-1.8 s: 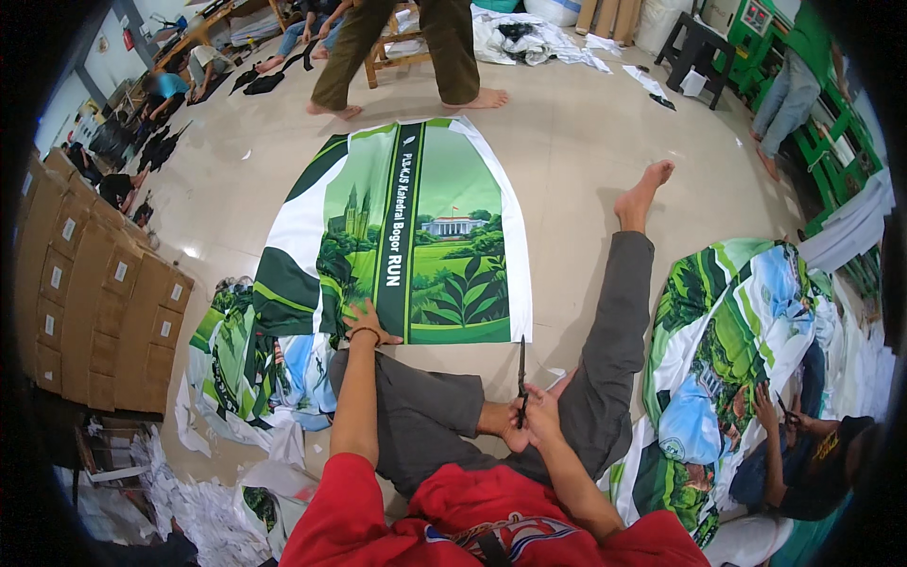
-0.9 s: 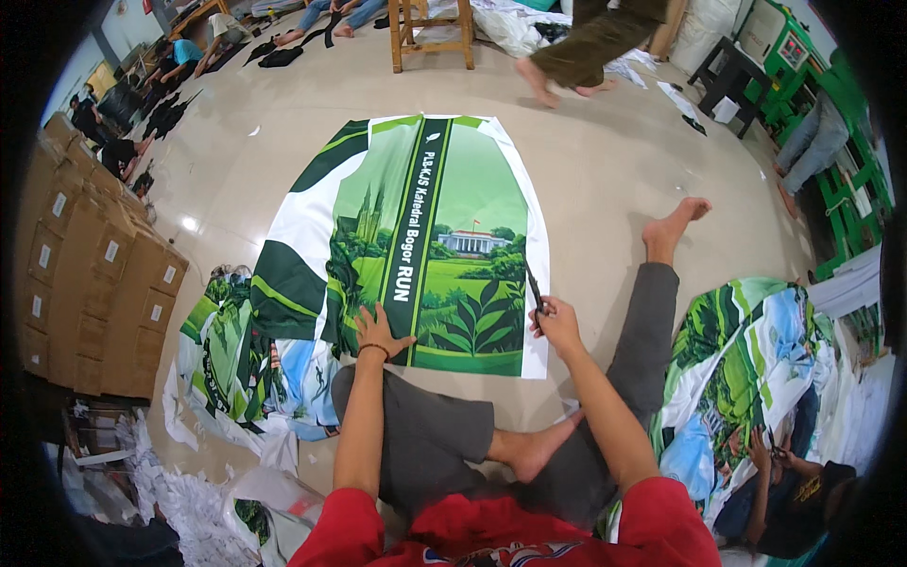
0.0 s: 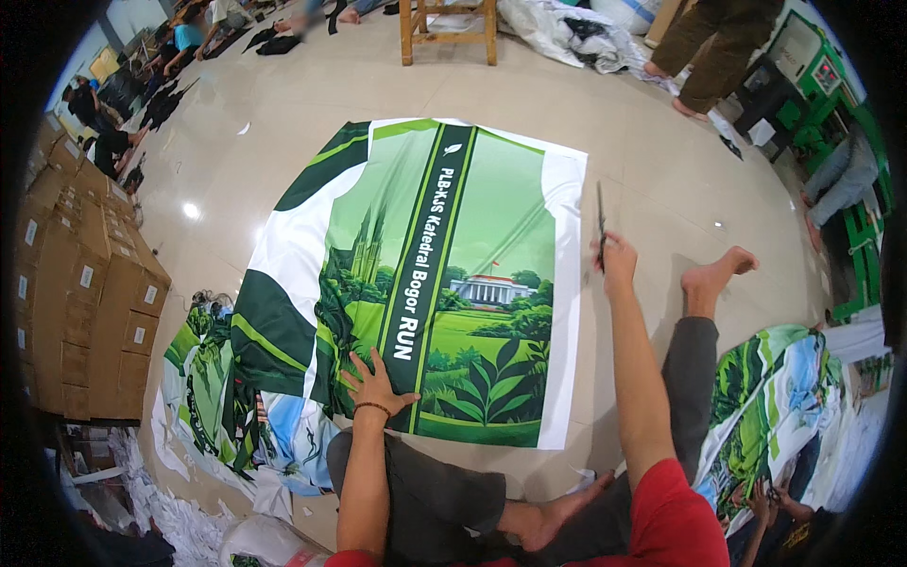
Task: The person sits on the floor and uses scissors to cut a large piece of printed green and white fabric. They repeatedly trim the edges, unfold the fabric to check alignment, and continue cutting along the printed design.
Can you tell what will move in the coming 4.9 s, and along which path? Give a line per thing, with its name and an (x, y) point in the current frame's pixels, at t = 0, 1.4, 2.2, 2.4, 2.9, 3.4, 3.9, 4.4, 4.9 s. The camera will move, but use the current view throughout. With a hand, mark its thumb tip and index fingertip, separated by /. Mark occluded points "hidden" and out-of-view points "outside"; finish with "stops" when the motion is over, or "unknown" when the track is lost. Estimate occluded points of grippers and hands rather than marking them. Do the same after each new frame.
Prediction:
black scissors: (602, 231) (525, 504) (525, 489) (522, 487) (523, 490) (525, 487) (523, 488) (532, 475) (527, 475)
green and white printed fabric: (417, 278) (425, 292) (429, 292) (423, 292) stops
left hand: (420, 401)/(371, 349) (516, 453)/(526, 438) (519, 446)/(524, 436) stops
right hand: (605, 247)/(604, 234) (517, 512)/(520, 519) (518, 497)/(520, 507) (514, 495)/(516, 502) (517, 499)/(517, 504) (516, 495)/(520, 505) (511, 495)/(518, 505) (517, 481)/(522, 489) (514, 480)/(522, 491)

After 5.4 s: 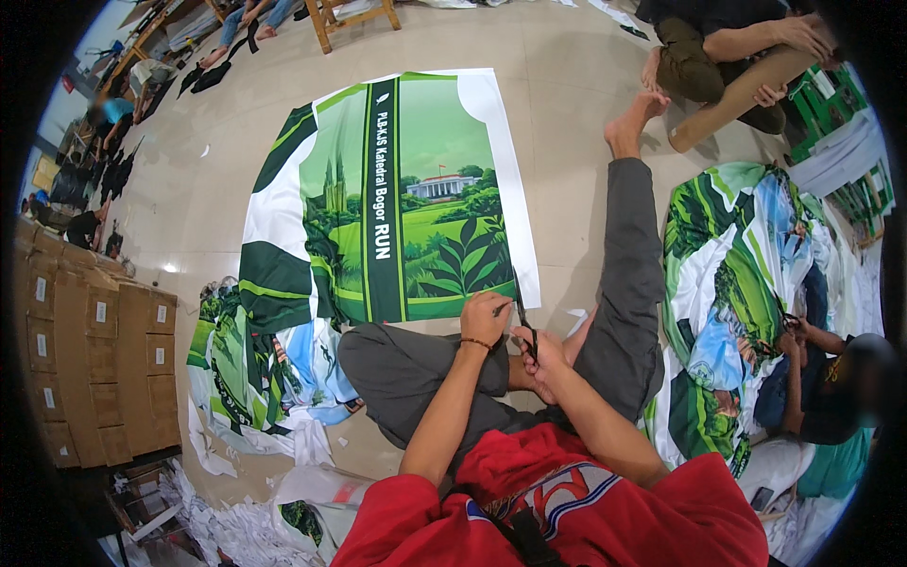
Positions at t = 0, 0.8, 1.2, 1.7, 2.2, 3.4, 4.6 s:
black scissors: (524, 323) (521, 307) (520, 297) (518, 297) (517, 281) (514, 246) (503, 195)
left hand: (507, 307)/(508, 300) (505, 308)/(505, 304) (494, 316)/(497, 307) (492, 318)/(497, 309) (493, 319)/(498, 312) stops
right hand: (513, 330)/(524, 339) (510, 316)/(520, 323) (509, 306)/(519, 315) (505, 305)/(516, 311) (504, 289)/(518, 297) (496, 248)/(509, 253) (491, 203)/(501, 210)

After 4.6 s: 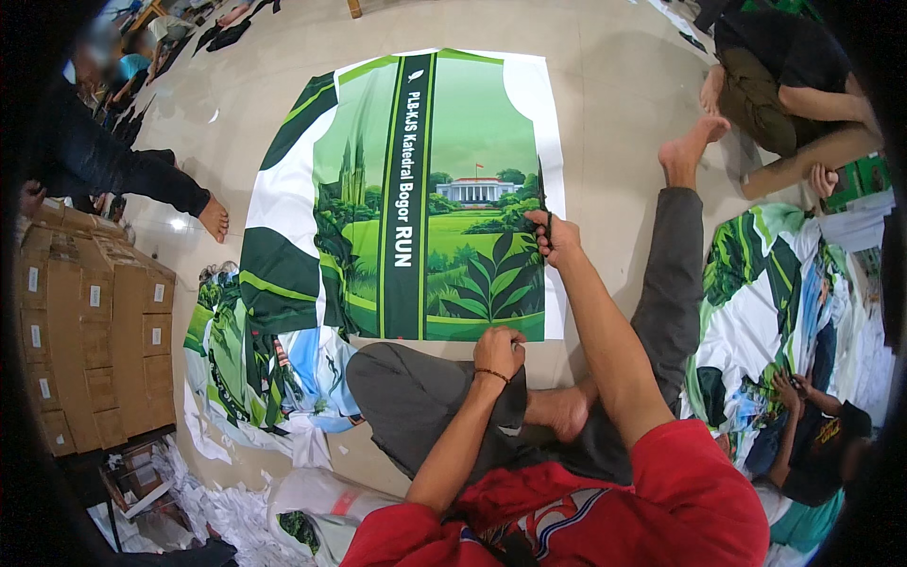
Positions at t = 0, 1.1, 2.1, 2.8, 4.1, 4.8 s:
black scissors: (544, 207) (541, 181) (556, 232) (581, 278) (571, 268) (565, 266)
green and white printed fabric: (404, 198) (406, 204) (406, 216) (414, 223) stops
left hand: (516, 346)/(519, 341) (518, 352)/(521, 348) (494, 350)/(465, 320) (502, 314)/(494, 308) (503, 322)/(483, 323) (503, 320)/(483, 323)
right hand: (530, 215)/(540, 224) (527, 182)/(537, 192) (539, 242)/(552, 247) (580, 295)/(587, 302) (570, 286)/(581, 289) (559, 288)/(569, 284)

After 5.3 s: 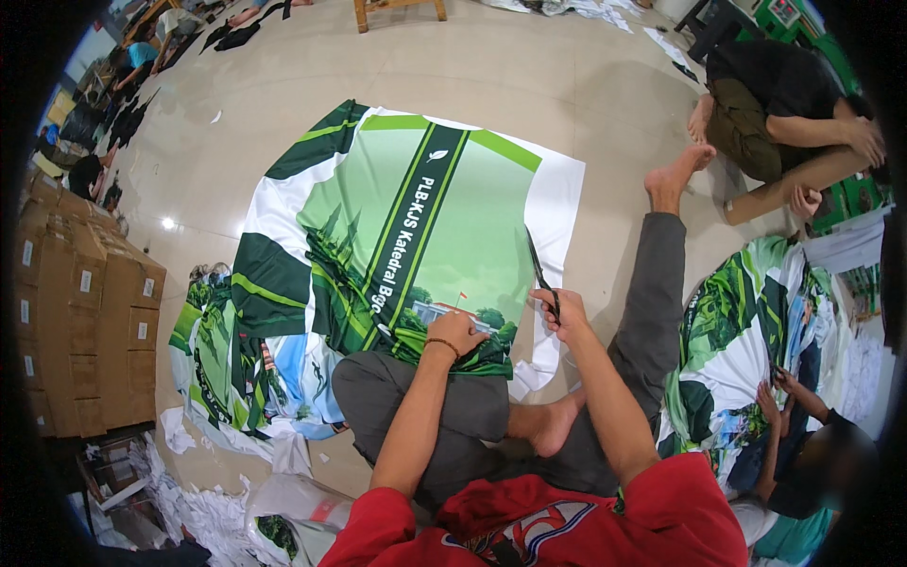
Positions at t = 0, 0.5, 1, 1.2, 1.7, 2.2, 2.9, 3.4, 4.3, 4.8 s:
black scissors: (541, 279) (532, 270) (525, 253) (520, 252) (518, 238) (519, 218) (525, 195) (528, 189) (583, 290) (546, 367)
green and white printed fabric: (401, 238) (400, 239) (399, 238) (399, 239) (399, 239) (399, 240) (401, 238) (401, 238) (389, 236) (381, 251)
long white fabric strip: hidden hidden hidden hidden hidden hidden hidden hidden (596, 306) (608, 333)
left hand: (489, 336)/(469, 339) (489, 337)/(470, 339) (488, 339)/(471, 339) (489, 339)/(471, 339) (490, 338)/(471, 340) (488, 340)/(471, 343) (489, 339)/(471, 343) (490, 340)/(470, 345) (498, 342)/(491, 310) (470, 350)/(451, 323)
right hand: (534, 295)/(542, 298) (520, 281)/(531, 287) (510, 262)/(518, 270) (505, 258)/(512, 267) (501, 239)/(510, 248) (503, 221)/(510, 232) (508, 198)/(516, 209) (511, 188)/(519, 199) (570, 296)/(575, 303) (533, 374)/(540, 382)

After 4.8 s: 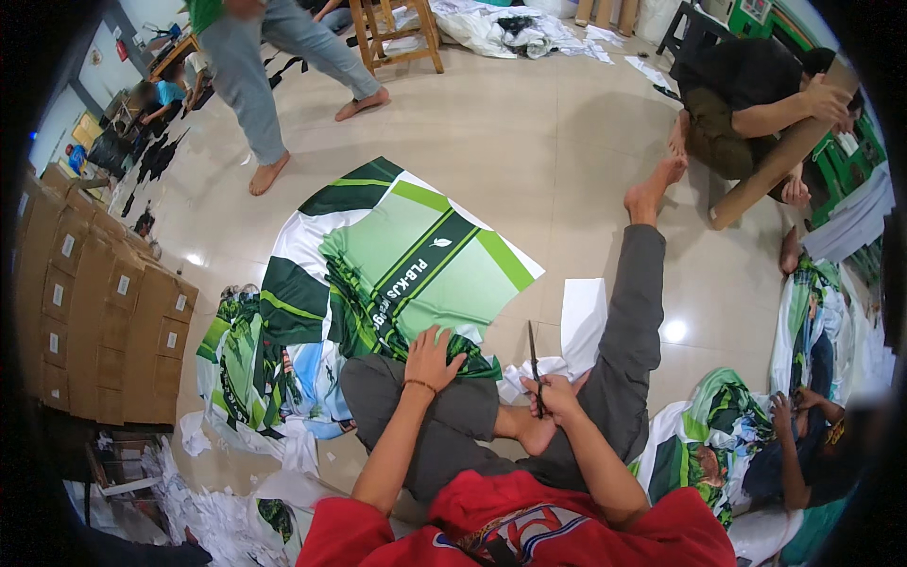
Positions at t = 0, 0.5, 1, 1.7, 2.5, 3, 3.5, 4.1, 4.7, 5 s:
black scissors: (536, 373) (528, 359) (538, 337) (541, 336) (543, 340) (539, 331) (536, 322) (532, 318) (529, 314) (523, 306)
right hand: (523, 379)/(532, 388) (524, 367)/(534, 377) (535, 349)/(546, 352) (538, 348)/(548, 350) (539, 353)/(549, 353) (534, 344)/(542, 344) (531, 334)/(539, 338) (525, 333)/(534, 334) (521, 326)/(530, 327) (516, 317)/(525, 320)

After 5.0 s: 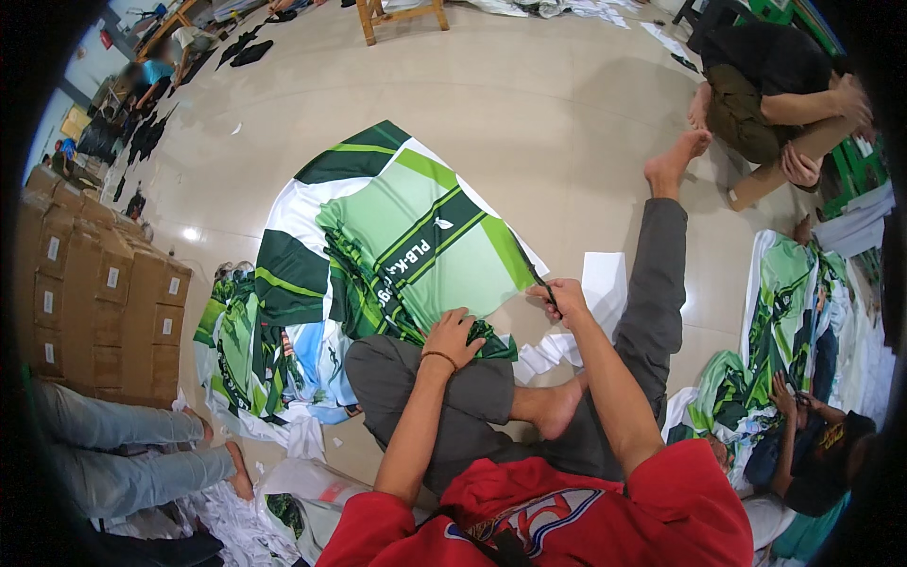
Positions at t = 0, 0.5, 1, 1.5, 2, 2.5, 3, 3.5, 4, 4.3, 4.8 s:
black scissors: (539, 279) (537, 272) (530, 263) (553, 307) (555, 307) (545, 278) (546, 277) (543, 281) (531, 282) (527, 284) (514, 278)
right hand: (531, 291)/(540, 294) (527, 283)/(539, 285) (523, 276)/(536, 278) (547, 325)/(558, 321) (554, 328)/(565, 323) (548, 295)/(559, 290) (549, 294)/(556, 283) (547, 299)/(556, 289) (526, 298)/(538, 293) (521, 300)/(533, 295) (507, 293)/(520, 290)

